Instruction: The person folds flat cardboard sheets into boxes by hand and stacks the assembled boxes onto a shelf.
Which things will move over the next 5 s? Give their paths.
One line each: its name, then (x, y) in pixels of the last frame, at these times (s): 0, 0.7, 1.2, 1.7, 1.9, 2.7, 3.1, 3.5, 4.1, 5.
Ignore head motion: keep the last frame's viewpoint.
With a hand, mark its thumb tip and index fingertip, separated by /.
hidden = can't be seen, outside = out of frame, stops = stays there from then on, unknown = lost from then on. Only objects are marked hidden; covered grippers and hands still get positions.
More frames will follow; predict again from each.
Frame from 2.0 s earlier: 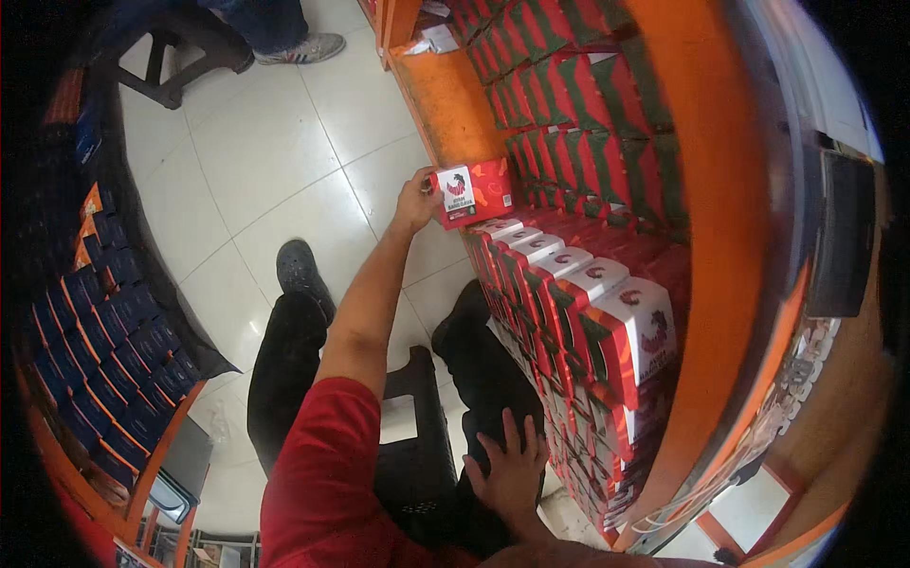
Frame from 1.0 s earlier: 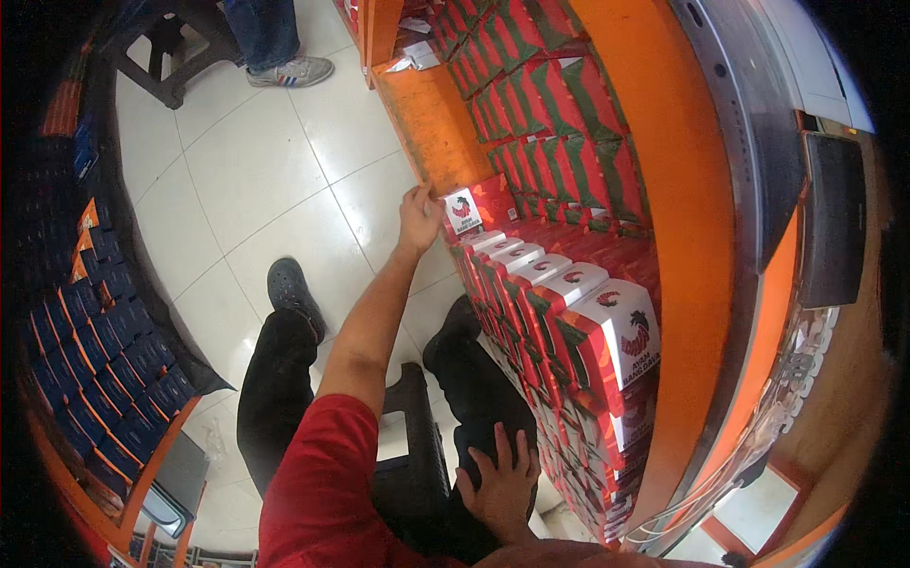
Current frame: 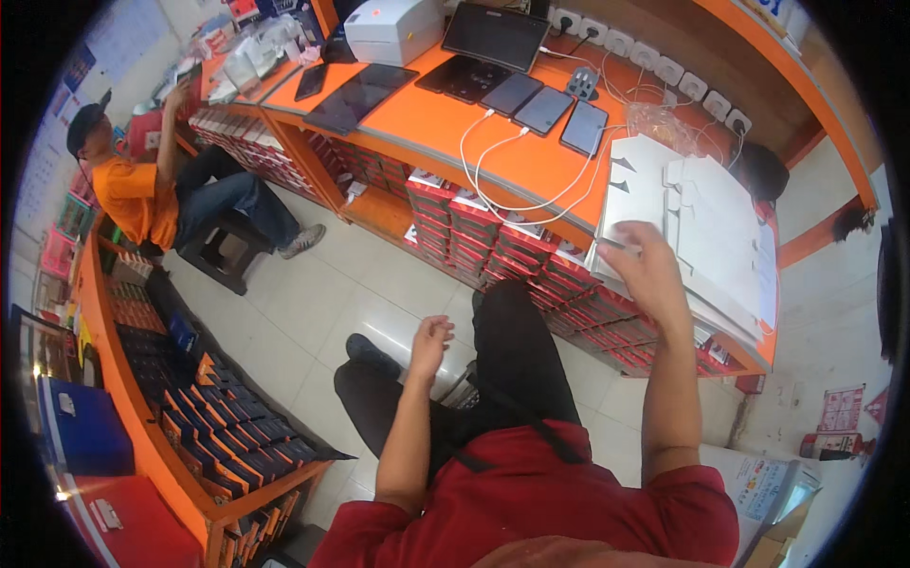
red folding box with white inside: (715, 241) (706, 227) (706, 220) (459, 193) (383, 270) (407, 287) (374, 346) (391, 336) (382, 339) (408, 312)
left hand: (442, 325)/(445, 317) (464, 349)/(467, 341) (463, 351)/(468, 338) (423, 331)/(424, 285) (375, 344)/(368, 320) (355, 362)/(393, 333) (363, 352)/(358, 334) (402, 347)/(409, 332) (404, 344)/(406, 334) (414, 386)/(416, 355)
right hand: (611, 246)/(620, 232) (674, 252)/(687, 257) (713, 226)/(718, 234) (469, 353)/(466, 338) (427, 381)/(422, 367) (461, 333)/(425, 320) (433, 357)/(411, 324) (431, 354)/(425, 325) (433, 362)/(430, 349) (441, 351)/(435, 327)

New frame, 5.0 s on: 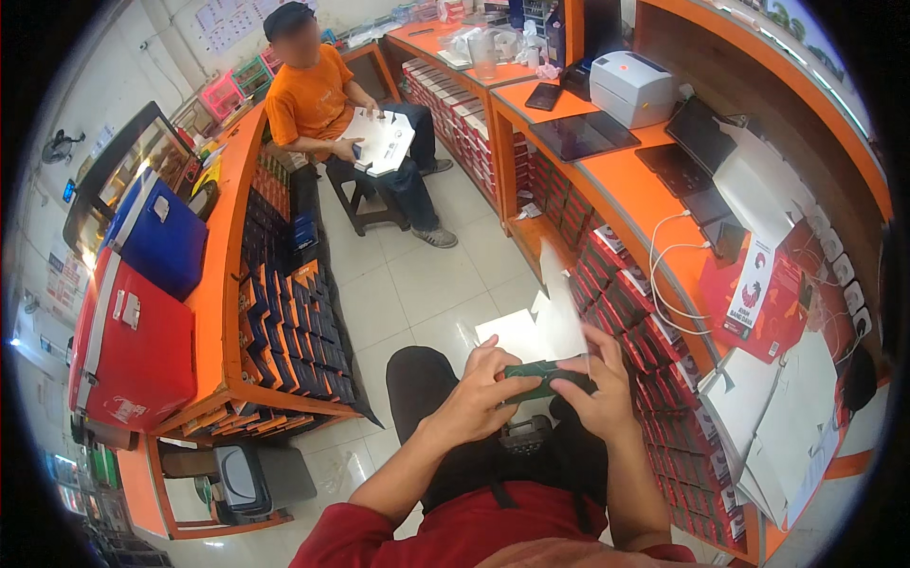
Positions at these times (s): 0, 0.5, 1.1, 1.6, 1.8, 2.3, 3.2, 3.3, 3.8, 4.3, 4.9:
red folding box with white inside: (540, 341) (540, 340) (542, 372) (520, 323) (509, 376) (522, 382) (532, 367) (531, 364) (515, 371) (530, 346) (520, 345)
left hand: (511, 402)/(535, 379) (509, 387)/(528, 356) (398, 339)/(385, 312) (482, 333)/(491, 319) (497, 346)/(510, 325) (530, 354)/(542, 350) (524, 346)/(540, 337) (525, 348)/(540, 337) (524, 420)/(528, 407) (506, 379)/(474, 356) (507, 376)/(477, 353)
right hand: (554, 388)/(564, 365) (550, 387)/(564, 364) (600, 360)/(597, 353) (532, 406)/(517, 375) (545, 409)/(558, 358) (560, 388)/(568, 354) (549, 390)/(551, 376) (548, 384)/(555, 370) (554, 417)/(555, 392) (547, 373)/(551, 371) (538, 371)/(539, 352)

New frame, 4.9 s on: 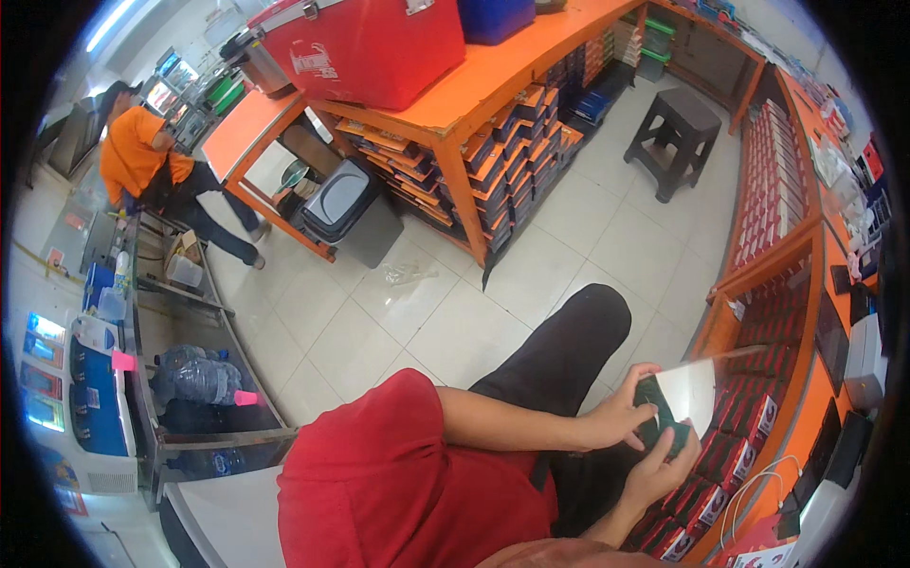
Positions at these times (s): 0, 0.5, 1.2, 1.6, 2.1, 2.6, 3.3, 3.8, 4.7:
red folding box with white inside: (682, 402) (685, 413) (658, 429) (618, 435) (644, 435) (660, 412) (670, 432) (660, 434) (630, 432)
left hand: (652, 406)/(654, 364) (648, 405)/(651, 369) (655, 374)/(656, 377) (641, 383)/(640, 389) (632, 429)/(655, 391) (642, 386)/(643, 391) (645, 383)/(655, 367) (656, 390)/(663, 368) (624, 404)/(639, 390)
right hand: (669, 431)/(682, 421) (706, 461)/(732, 452) (675, 464)/(682, 445) (657, 454)/(648, 445) (671, 451)/(680, 443) (678, 452)/(693, 452) (696, 471)/(706, 458) (681, 465)/(684, 452) (629, 464)/(661, 444)

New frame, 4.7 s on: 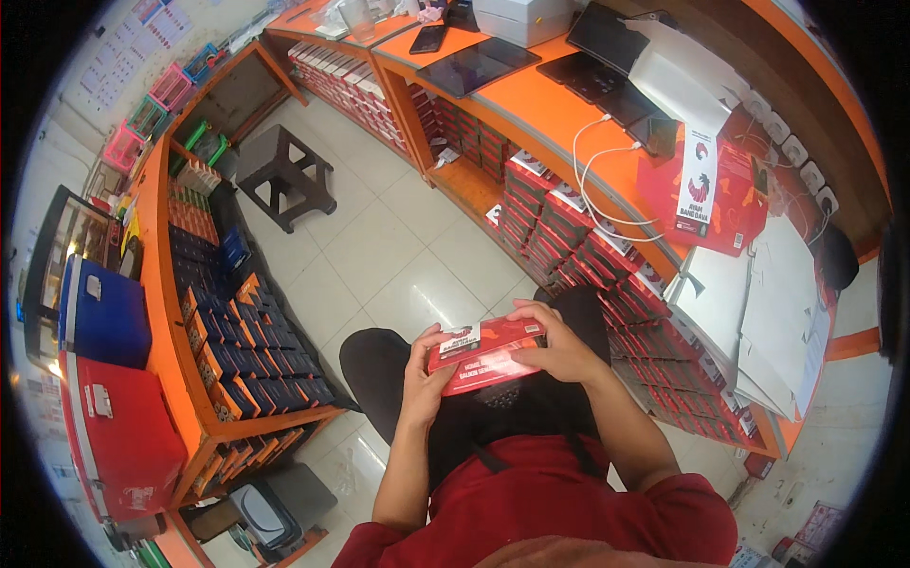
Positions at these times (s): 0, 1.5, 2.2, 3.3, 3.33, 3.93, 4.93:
red folding box with white inside: (486, 354) (507, 208) (507, 207) hidden hidden hidden (499, 207)
red folding box with rooster label: (704, 192) hidden hidden (712, 192) (710, 190) (603, 121) (497, 289)
left hand: (454, 357)/(447, 336) (502, 223)/(492, 217) (489, 213)/(489, 213) (651, 175)/(687, 128) (645, 169)/(683, 126) (503, 155)/(502, 122) (394, 311)/(382, 287)
right hand: (519, 360)/(510, 318) (531, 338)/(539, 328) (533, 333)/(541, 326) (532, 327)/(538, 318) (531, 327)/(538, 318) (561, 300)/(550, 296) (544, 293)/(551, 262)

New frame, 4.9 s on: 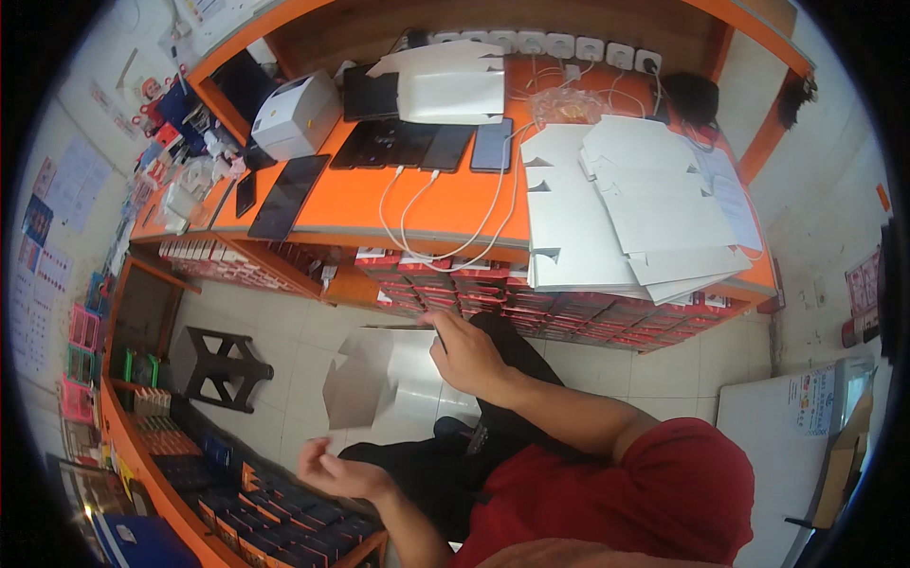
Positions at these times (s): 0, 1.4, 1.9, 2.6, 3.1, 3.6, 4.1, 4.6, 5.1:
red folding box with rooster label: (391, 378) (366, 423) (362, 418) (366, 403) (408, 410) (378, 367) (368, 384) (401, 360) (442, 427)
left hand: (329, 442)/(312, 428) (377, 407)/(372, 389) (373, 404)/(371, 389) (398, 403)/(386, 389) (422, 451)/(401, 424) (399, 422)/(389, 402) (397, 421)/(374, 402) (311, 449)/(305, 430) (404, 422)/(397, 407)
right hand: (434, 353)/(421, 327) (408, 407)/(384, 379) (408, 410)/(394, 392) (412, 402)/(406, 393) (415, 409)/(404, 388) (407, 384)/(406, 355) (400, 382)/(393, 356) (436, 307)/(434, 288) (449, 384)/(435, 378)

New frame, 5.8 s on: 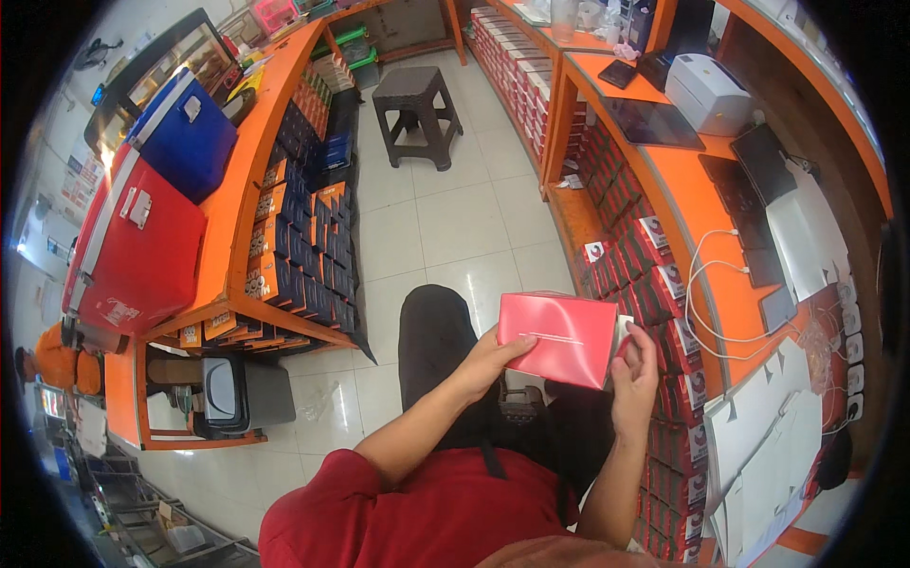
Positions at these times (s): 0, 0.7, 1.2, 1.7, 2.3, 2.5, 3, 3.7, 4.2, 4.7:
red folding box with rooster label: (560, 339) (558, 333) (549, 325) (574, 346) (567, 350) (554, 348) (548, 371) (545, 248) (603, 256) (607, 254)
left hand: (533, 338)/(536, 322) (525, 329)/(524, 313) (519, 331)/(507, 306) (530, 342)/(523, 297) (520, 324)/(524, 301) (520, 316)/(521, 300) (522, 344)/(525, 339) (527, 258)/(518, 252) (584, 252)/(582, 243) (591, 255)/(593, 243)
right hand: (634, 351)/(635, 328) (609, 369)/(623, 319) (591, 355)/(610, 315) (620, 346)/(612, 329) (590, 357)/(597, 340) (586, 363)/(598, 336) (574, 403)/(588, 361) (578, 380)/(603, 358) (587, 379)/(602, 365) (588, 383)/(602, 367)

